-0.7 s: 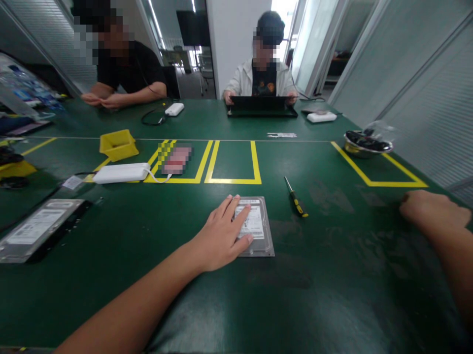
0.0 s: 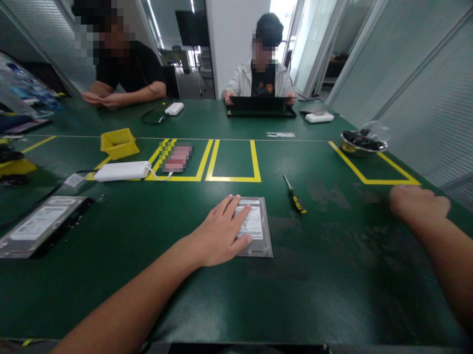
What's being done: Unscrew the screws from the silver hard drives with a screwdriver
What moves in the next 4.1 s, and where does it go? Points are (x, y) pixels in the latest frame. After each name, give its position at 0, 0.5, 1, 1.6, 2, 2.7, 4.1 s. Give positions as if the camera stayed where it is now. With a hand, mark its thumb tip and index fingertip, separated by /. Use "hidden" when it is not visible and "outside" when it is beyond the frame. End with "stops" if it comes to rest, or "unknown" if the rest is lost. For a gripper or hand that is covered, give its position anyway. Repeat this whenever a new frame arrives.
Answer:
left hand: (250, 237)/(251, 207) (249, 238)/(250, 208) (244, 214)/(242, 207) (246, 219)/(254, 216) (240, 210)/(246, 208) (231, 204)/(232, 203) (232, 203)/(233, 202)
right hand: (401, 192)/(398, 194) (273, 191)/(272, 196) (249, 209)/(249, 213) (250, 212)/(250, 216) (252, 217)/(241, 210) (246, 240)/(238, 230) (239, 261)/(232, 226)

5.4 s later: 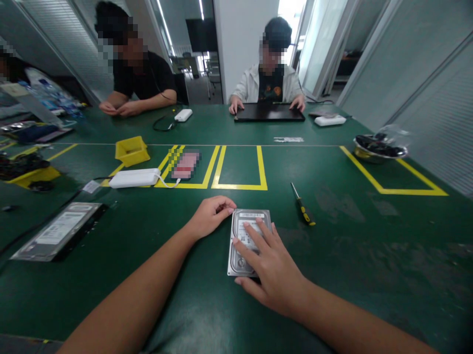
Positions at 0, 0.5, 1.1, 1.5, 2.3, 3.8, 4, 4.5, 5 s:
right hand: (240, 281)/(233, 241) (240, 280)/(234, 241) (238, 282)/(233, 242) (267, 228)/(267, 217) (272, 220)/(274, 214) (254, 278)/(239, 252) stops

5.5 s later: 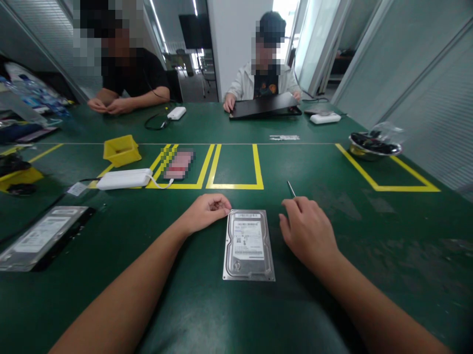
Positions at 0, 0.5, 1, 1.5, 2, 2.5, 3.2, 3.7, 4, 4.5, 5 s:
black and yellow screwdriver: (293, 193) (297, 197) (291, 158) (234, 172) (229, 181) (225, 183) (221, 185) (220, 185) stops
right hand: (284, 213)/(284, 209) (300, 204)/(303, 203) (294, 153)/(298, 144) (236, 156)/(234, 152) (227, 172)/(225, 168) (227, 175)/(223, 166) (224, 178)/(218, 172) (231, 174)/(213, 171) (228, 175)/(219, 172) (226, 177)/(216, 172) (227, 178)/(211, 176)

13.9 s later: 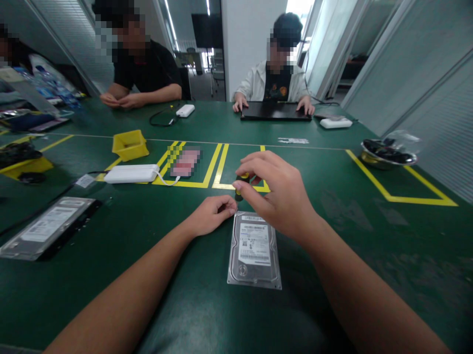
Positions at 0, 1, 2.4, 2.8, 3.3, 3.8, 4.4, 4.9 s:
black and yellow screwdriver: (239, 192) (239, 189) (239, 188) (238, 189) (239, 189) (239, 189) (239, 189) (264, 172)
right hand: (242, 182)/(238, 180) (246, 184)/(230, 174) (248, 181)/(232, 178) (248, 182)/(232, 176) (244, 182)/(232, 177) (245, 181)/(232, 177) (241, 186)/(229, 177) (271, 171)/(257, 150)

